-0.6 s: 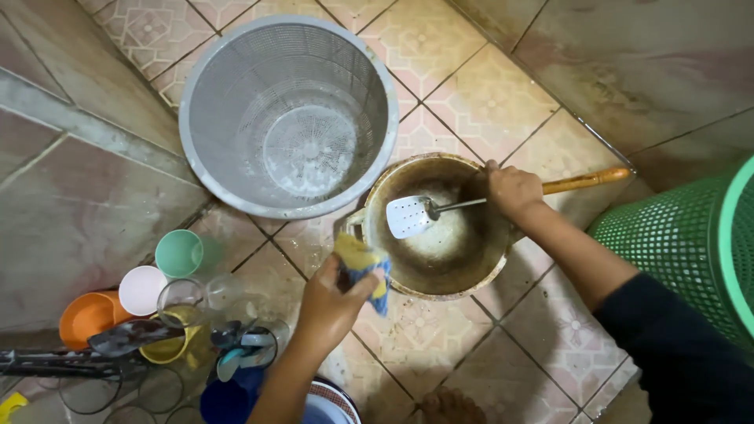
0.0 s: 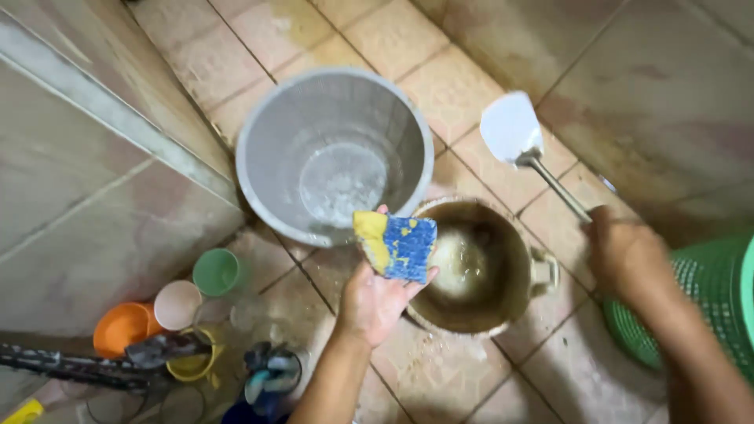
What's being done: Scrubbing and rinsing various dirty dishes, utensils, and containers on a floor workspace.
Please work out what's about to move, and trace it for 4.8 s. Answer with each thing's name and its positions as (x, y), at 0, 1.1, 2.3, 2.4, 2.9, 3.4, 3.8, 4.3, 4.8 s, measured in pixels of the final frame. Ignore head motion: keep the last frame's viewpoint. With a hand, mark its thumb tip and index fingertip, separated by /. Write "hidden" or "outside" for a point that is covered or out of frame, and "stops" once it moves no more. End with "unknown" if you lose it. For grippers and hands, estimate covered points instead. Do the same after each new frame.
slotted metal spatula with wooden handle: (583, 213) (457, 266) (406, 363) (401, 365) (442, 411) outside outside outside outside
yellow and blue sponge: (396, 245) (381, 211) (449, 347) (457, 340) (466, 286) (466, 343) (442, 367) (498, 276) (468, 266)
left hand: (375, 241)/(382, 209) (400, 192)/(394, 188) (430, 342)/(440, 311) (419, 333)/(418, 309) (425, 334)/(447, 366) (425, 343)/(443, 382) (395, 360)/(413, 407) (411, 347)/(425, 388) (464, 373)/(466, 415)
right hand: (583, 238)/(581, 230) (477, 296)/(476, 264) (452, 355)/(455, 325) (464, 340)/(473, 309) (465, 298)/(482, 275) (487, 364)/(474, 343) (471, 376)/(454, 373) (507, 286)/(495, 271) (447, 253)/(446, 261)

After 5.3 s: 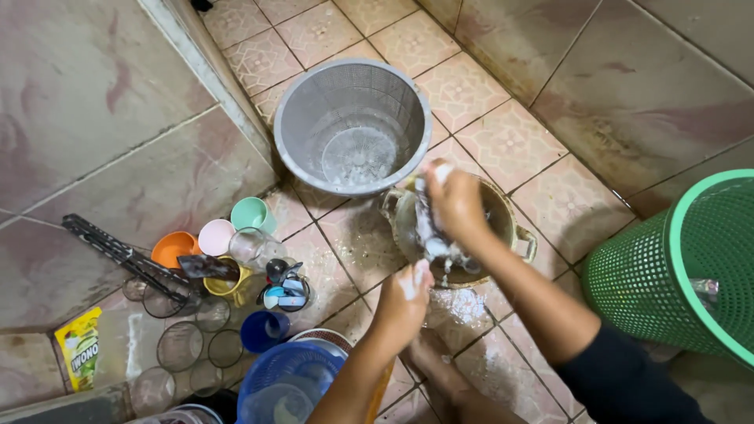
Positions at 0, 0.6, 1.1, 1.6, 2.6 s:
slotted metal spatula with wooden handle: (404, 313) (413, 311) (425, 306) (430, 302) (415, 293)
yellow and blue sponge: (426, 203) (443, 184) (462, 208) (432, 211) (440, 192)
left hand: (424, 272)/(429, 280) (425, 264)/(432, 292) (447, 267)/(449, 277) (442, 271)/(442, 282) (409, 264)/(407, 288)
right hand: (427, 169)/(428, 180) (448, 179)/(420, 176) (470, 178)/(455, 200) (475, 187)/(443, 192) (456, 215)/(449, 190)

